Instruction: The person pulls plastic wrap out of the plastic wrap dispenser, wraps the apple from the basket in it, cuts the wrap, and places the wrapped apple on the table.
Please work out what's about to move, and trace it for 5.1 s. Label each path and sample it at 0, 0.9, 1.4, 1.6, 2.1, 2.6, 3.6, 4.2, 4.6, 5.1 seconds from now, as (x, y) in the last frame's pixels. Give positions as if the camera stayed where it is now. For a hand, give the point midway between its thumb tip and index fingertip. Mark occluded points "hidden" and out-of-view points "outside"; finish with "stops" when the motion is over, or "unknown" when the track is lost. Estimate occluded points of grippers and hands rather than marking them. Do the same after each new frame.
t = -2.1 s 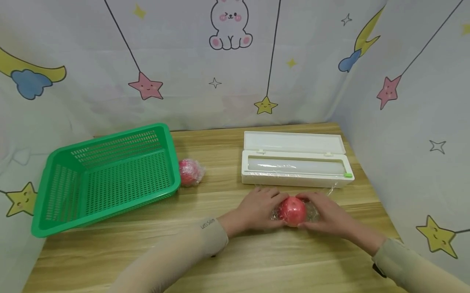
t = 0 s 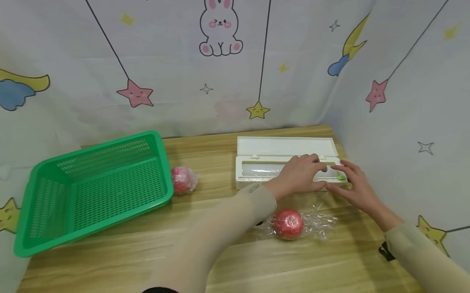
green cutter slider: (342, 177) (342, 177) hidden hidden hidden hidden hidden (264, 175) (250, 175) (242, 176)
left hand: (320, 177) (334, 177) (336, 176) (337, 175) (334, 175) (326, 176) (284, 173) (256, 172) (244, 171) (236, 171)

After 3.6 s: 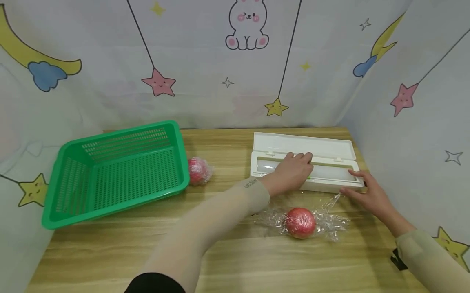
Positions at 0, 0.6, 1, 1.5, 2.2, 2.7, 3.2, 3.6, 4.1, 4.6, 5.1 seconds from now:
green cutter slider: hidden (279, 173) (265, 172) (257, 172) stops
left hand: (300, 172) (271, 169) (259, 168) (251, 167) (249, 182) (251, 185) (253, 187) (259, 186) (265, 189) (265, 194) (259, 211)
right hand: (339, 179) (339, 179) (339, 179) (339, 179) (346, 181) (347, 195) (344, 201) (344, 201) (347, 202) (349, 205) (346, 225)

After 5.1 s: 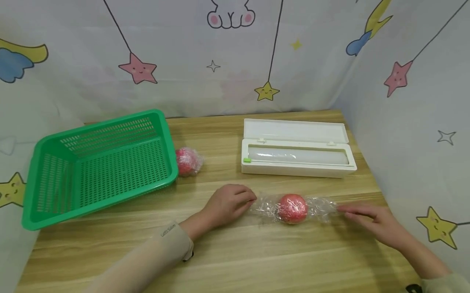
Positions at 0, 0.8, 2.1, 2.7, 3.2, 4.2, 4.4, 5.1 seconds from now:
red apple: (292, 208) (292, 208) (296, 208) (285, 192) (274, 180) (259, 172) (260, 171) (253, 171)
clear plastic wrap sheet: (295, 208) (293, 208) (296, 206) (285, 190) (275, 178) (260, 171) (261, 170) (254, 170)
left hand: (251, 201) (249, 204) (291, 205) (279, 189) (268, 178) (254, 170) (254, 170) (247, 171)
right hand: (337, 211) (330, 208) (297, 201) (297, 183) (284, 170) (271, 159) (270, 158) (269, 163)

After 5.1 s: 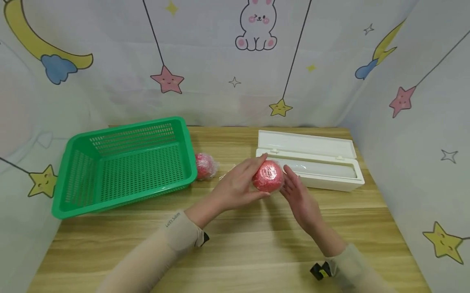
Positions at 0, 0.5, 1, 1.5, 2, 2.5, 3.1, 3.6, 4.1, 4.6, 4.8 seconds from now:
red apple: (268, 177) (270, 182) (271, 184) (273, 182) (272, 179) (269, 175) (269, 173) (266, 176) (258, 178) (252, 179) (254, 180)
clear plastic wrap sheet: (268, 177) (270, 182) (271, 184) (272, 181) (272, 179) (269, 175) (269, 173) (266, 176) (258, 178) (252, 179) (254, 180)
left hand: (264, 175) (266, 181) (268, 182) (260, 179) (259, 176) (257, 170) (248, 169) (248, 171) (247, 172) (241, 172) (242, 173)
right hand: (284, 170) (273, 173) (269, 176) (273, 175) (272, 172) (269, 168) (269, 168) (268, 170) (262, 174) (256, 173) (253, 179)

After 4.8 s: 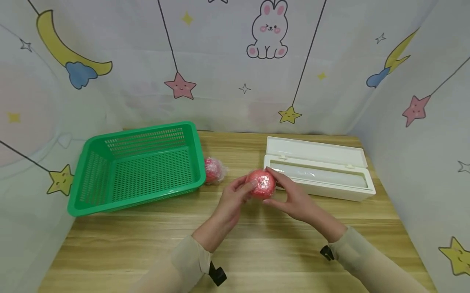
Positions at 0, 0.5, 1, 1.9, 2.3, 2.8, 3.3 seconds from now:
red apple: (261, 185) (265, 185) (259, 187) (231, 195) (223, 196) stops
clear plastic wrap sheet: (261, 185) (264, 185) (259, 187) (231, 195) (223, 196) stops
left hand: (250, 178) (245, 178) (243, 181) (218, 197) (209, 198) stops
right hand: (260, 184) (263, 184) (258, 186) (231, 193) (222, 194) (225, 193) (240, 194)

